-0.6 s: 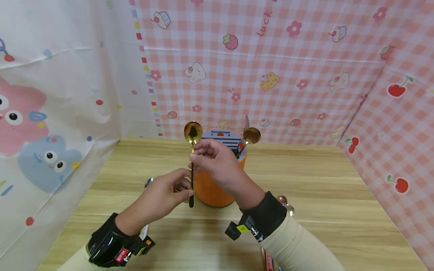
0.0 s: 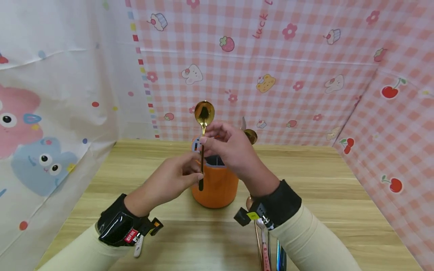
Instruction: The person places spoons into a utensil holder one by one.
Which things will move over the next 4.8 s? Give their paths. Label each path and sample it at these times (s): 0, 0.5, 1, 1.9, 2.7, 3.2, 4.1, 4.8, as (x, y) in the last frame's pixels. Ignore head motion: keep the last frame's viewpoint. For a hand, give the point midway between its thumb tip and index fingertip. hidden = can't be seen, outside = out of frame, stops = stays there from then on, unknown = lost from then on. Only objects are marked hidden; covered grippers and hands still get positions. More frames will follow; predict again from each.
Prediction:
gold spoon: (203, 140) (208, 130) (209, 122) (209, 119) (200, 139) (199, 146) (200, 148) hidden
left hand: (204, 170) (209, 161) (211, 151) (210, 148) (201, 135) (200, 146) (185, 152) (165, 172)
right hand: (202, 136) (208, 126) (209, 120) (209, 115) (202, 144) (202, 151) (201, 141) (184, 147)

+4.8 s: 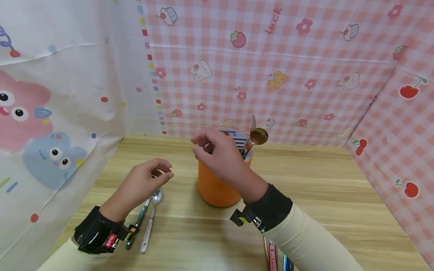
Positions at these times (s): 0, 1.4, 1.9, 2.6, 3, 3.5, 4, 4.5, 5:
silver spoon with green handle: (142, 215) (142, 215) (144, 209) (142, 213) (141, 214) (142, 212) (143, 215) (147, 212) (149, 206)
left hand: (173, 170) (153, 199) (148, 208) (145, 215) (142, 218) (140, 223) (140, 226) (146, 222) (154, 215)
right hand: (193, 145) (154, 196) (150, 206) (146, 211) (146, 212) (147, 211) (148, 208) (152, 201) (155, 189)

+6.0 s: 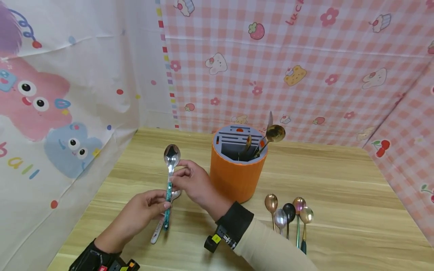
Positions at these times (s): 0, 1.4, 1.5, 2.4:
silver spoon with green handle: (170, 186) (195, 169) (197, 168) (220, 146)
left hand: (172, 197) (198, 184) (200, 183) (220, 165)
right hand: (172, 169) (197, 153) (200, 152) (222, 132)

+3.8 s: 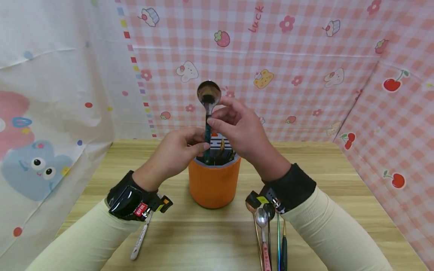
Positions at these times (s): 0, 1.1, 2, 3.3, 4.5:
silver spoon with green handle: (208, 124) (198, 145) (198, 155) stops
left hand: (209, 142) (201, 155) (197, 157) (153, 194) (146, 228)
right hand: (210, 114) (202, 147) (202, 153) (155, 188) (151, 215)

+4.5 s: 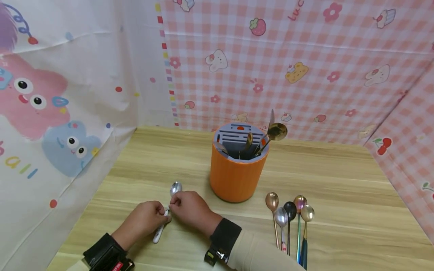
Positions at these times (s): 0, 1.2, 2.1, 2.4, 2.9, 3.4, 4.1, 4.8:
silver spoon with white handle: (167, 213) (177, 201) (192, 184) (199, 176) (221, 155) (238, 136) (238, 136) (236, 144)
left hand: (168, 215) (178, 204) (196, 189) (203, 181) (221, 166) (239, 148) (239, 143) (230, 151)
right hand: (173, 203) (184, 186) (196, 166) (202, 158) (223, 138) (239, 121) (239, 127) (236, 144)

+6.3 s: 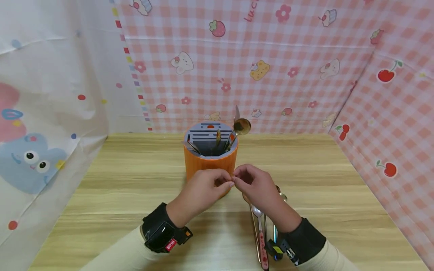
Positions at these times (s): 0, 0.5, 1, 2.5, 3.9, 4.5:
rose gold spoon: (254, 226) (254, 226) (254, 226) (260, 223) (253, 211) (254, 207)
left hand: (232, 182) (240, 197) (248, 207) (248, 221) (244, 219) (245, 209)
right hand: (231, 175) (242, 193) (247, 204) (251, 205) (251, 195) (251, 192)

